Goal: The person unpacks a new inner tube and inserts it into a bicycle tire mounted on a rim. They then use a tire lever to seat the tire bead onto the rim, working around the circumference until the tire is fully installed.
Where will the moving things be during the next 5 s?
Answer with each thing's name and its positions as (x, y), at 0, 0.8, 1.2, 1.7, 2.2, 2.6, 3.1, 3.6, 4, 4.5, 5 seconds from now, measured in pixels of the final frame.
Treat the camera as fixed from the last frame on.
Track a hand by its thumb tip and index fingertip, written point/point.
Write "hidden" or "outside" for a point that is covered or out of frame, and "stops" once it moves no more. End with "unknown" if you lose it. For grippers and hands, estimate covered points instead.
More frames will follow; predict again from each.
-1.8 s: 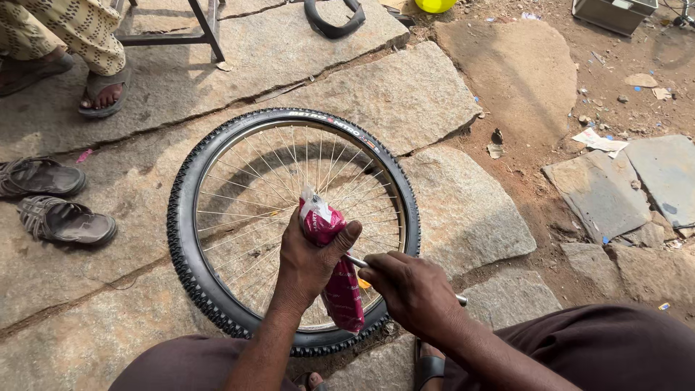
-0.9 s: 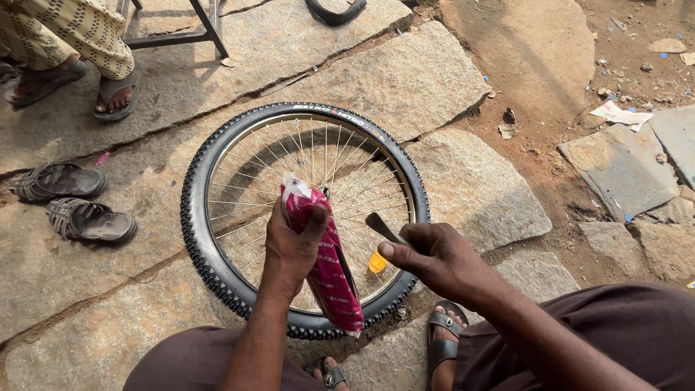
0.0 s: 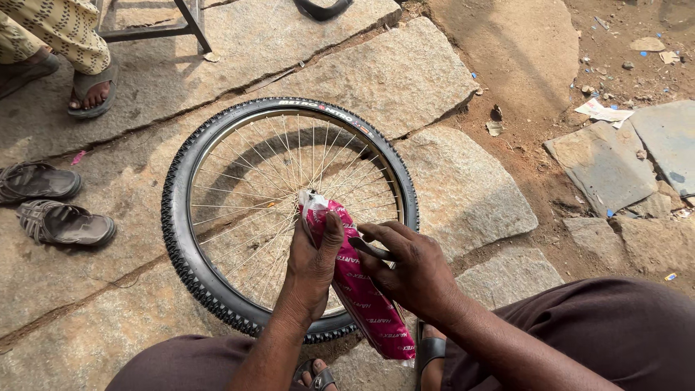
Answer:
pink and white plastic wrapper: (358, 278) (370, 273) (373, 264) (359, 206) (314, 227) (237, 177) (340, 212) (469, 256) stops
black inner tube: hidden (383, 290) (384, 282) (357, 259) (391, 239) (547, 154) (402, 273) (367, 253) (380, 287) (308, 245) (295, 230)
metal tire lever: (375, 251) (420, 207) (421, 229) (444, 203) (466, 218) (554, 205) (453, 242) (436, 232) (536, 187) (376, 309) (383, 315)
black rubber band: hidden hidden hidden hidden hidden hidden hidden (376, 213) (488, 150) hidden hidden
black rubber band: hidden hidden hidden hidden hidden hidden hidden hidden hidden (328, 304) (343, 324)
left hand: (332, 223)/(332, 216) (387, 283)/(374, 237) (407, 276)/(364, 224) (375, 260)/(357, 244) (274, 210)/(278, 209) (225, 230)/(211, 234) (415, 287)/(387, 213) (389, 258)/(352, 209) (386, 326)/(373, 246) (321, 220)/(291, 211) (298, 207)/(278, 206)
right hand: (363, 260)/(362, 229) (397, 207)/(398, 210) (386, 236)/(386, 237) (392, 221)/(405, 198) (426, 201)/(424, 185) (689, 135)/(636, 131) (432, 200)/(416, 193) (396, 234)/(397, 213) (494, 166)/(494, 168) (350, 314)/(340, 299) (373, 338)/(374, 329)

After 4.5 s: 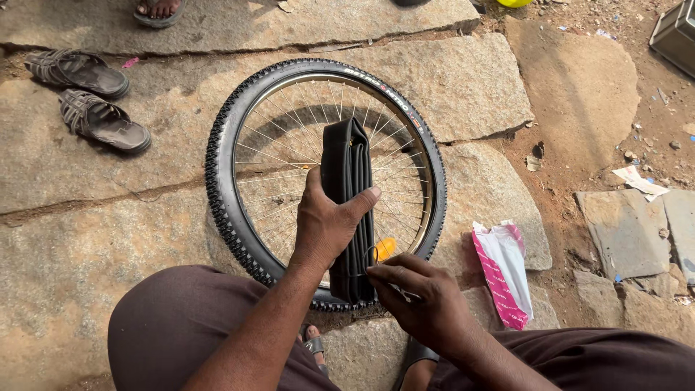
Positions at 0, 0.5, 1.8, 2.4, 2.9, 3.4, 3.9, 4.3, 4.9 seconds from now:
black inner tube: (350, 212) (339, 195) (398, 266) (421, 235) (410, 177) (380, 187) (366, 218) (333, 173) (356, 194)
metal tire lever: (404, 291) (401, 299) (450, 288) (624, 250) (546, 260) (459, 275) (420, 318) (403, 336) (381, 359)
black rubber band: (364, 272) (367, 295) (363, 358) stops
left hand: (375, 192)/(340, 175) (353, 172)/(327, 167) (410, 233)/(416, 244) (232, 141)/(221, 140) (239, 130)/(141, 106) (430, 328)/(447, 288) (441, 258)/(424, 187) (333, 165)/(313, 129) (391, 210)/(403, 188)
right hand: (376, 288)/(371, 272) (387, 319)/(390, 311) (456, 208)/(448, 212) outside (574, 185)/(570, 171) (452, 215)/(446, 208) (439, 217)/(416, 228) (371, 276)/(370, 287) (400, 241)/(382, 244)

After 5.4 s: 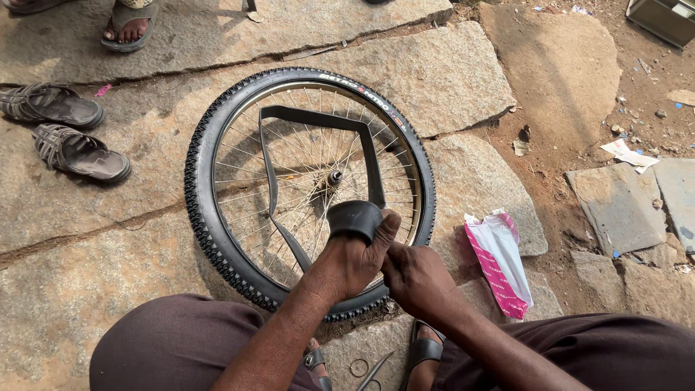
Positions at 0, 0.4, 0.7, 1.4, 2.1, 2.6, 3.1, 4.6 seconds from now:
black inner tube: (353, 217) (354, 218) (354, 216) (346, 205) (349, 203) (358, 208) stops
left hand: (395, 221)/(389, 220) (383, 226)/(385, 229) (387, 224)/(384, 234) (381, 222)/(367, 235) (375, 214)/(359, 239) (383, 222)/(362, 249) (384, 223)/(361, 247) (381, 217)/(365, 240)
right hand: (382, 262)/(386, 267) (376, 263)/(368, 284) (374, 262)/(373, 284) (385, 248)/(395, 257) (392, 247)/(386, 242) (387, 232)/(380, 250) (386, 232)/(373, 253) (391, 250)/(385, 238)

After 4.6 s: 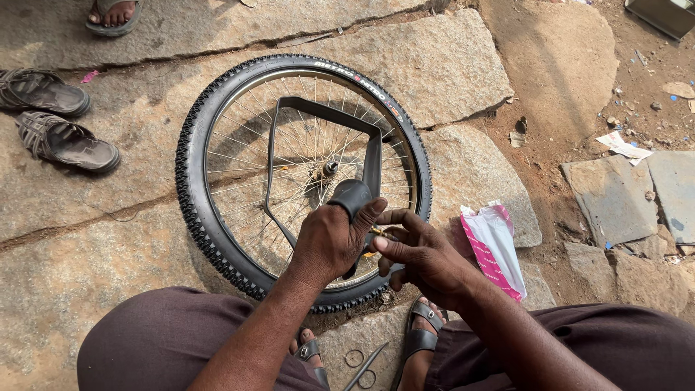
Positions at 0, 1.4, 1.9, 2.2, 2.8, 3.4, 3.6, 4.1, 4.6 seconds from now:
black inner tube: (351, 195) (356, 198) (356, 200) (355, 200) (353, 198) (351, 198) (351, 197) (349, 196) (334, 191)
left hand: (377, 209)/(360, 231) (381, 209)/(357, 241) (381, 210)/(363, 232) (381, 214)/(370, 228) (379, 210)/(362, 232) (378, 208)/(354, 236) (376, 207)/(355, 236) (373, 206)/(350, 239) (351, 197)/(355, 197)
right hand: (387, 242)/(381, 229) (386, 232)/(379, 235) (384, 237)/(378, 234) (384, 242)/(379, 234) (389, 227)/(377, 232) (384, 242)/(378, 232) (382, 244)/(376, 231) (388, 232)/(371, 228) (369, 255)/(364, 235)

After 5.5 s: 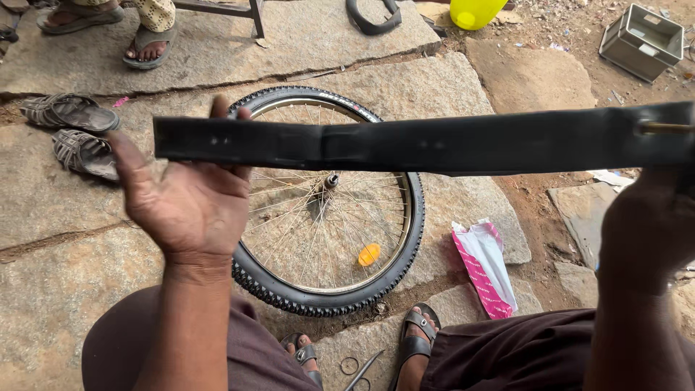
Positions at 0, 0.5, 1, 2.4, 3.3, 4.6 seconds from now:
black inner tube: (413, 144) (471, 80) (373, 131) (352, 313) (340, 330) (330, 251)
bicycle wheel with knobby tire: (306, 201) (306, 201) (306, 201) (300, 211) (320, 187) (311, 197)
left hand: (102, 135)/(199, 117) (192, 34)/(198, 50) (153, 64)/(145, 66) (196, 252)/(186, 258) (204, 248)/(181, 247) (265, 153)/(252, 132)
right hand: (658, 163)/(650, 135) outside (580, 126)/(554, 114) (473, 272)/(474, 283) (410, 247)/(420, 249) (392, 269)/(403, 260)

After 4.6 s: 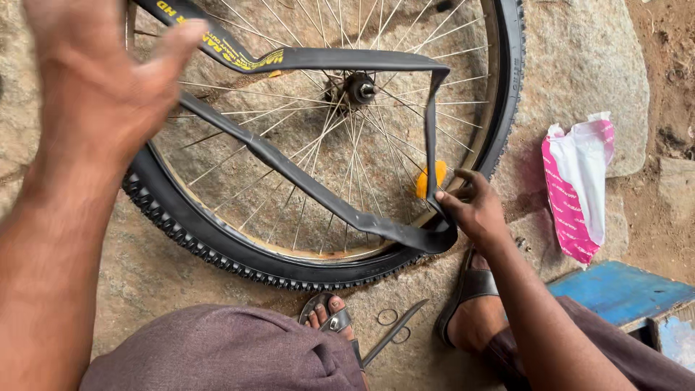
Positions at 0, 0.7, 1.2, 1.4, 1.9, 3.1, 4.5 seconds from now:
black inner tube: (347, 147) (325, 143) (305, 133) (310, 151) (335, 150) (346, 89) (343, 96)
bicycle wheel with knobby tire: (320, 103) (334, 107) (334, 107) (334, 107) (334, 107) (343, 110) (347, 114)
left hand: (209, 43)/outside (161, 138)/(119, 108) (89, 171)/(52, 155) (118, 147)/(80, 117) (239, 65)/(266, 8) (270, 272)/(277, 259) (269, 276)/(275, 267)
right hand: (441, 194)/(456, 175) (482, 178)/(493, 171) (478, 183)/(495, 165) (460, 182)/(491, 162) (423, 215)/(432, 186) (342, 292)/(332, 264) (311, 267)/(311, 246)

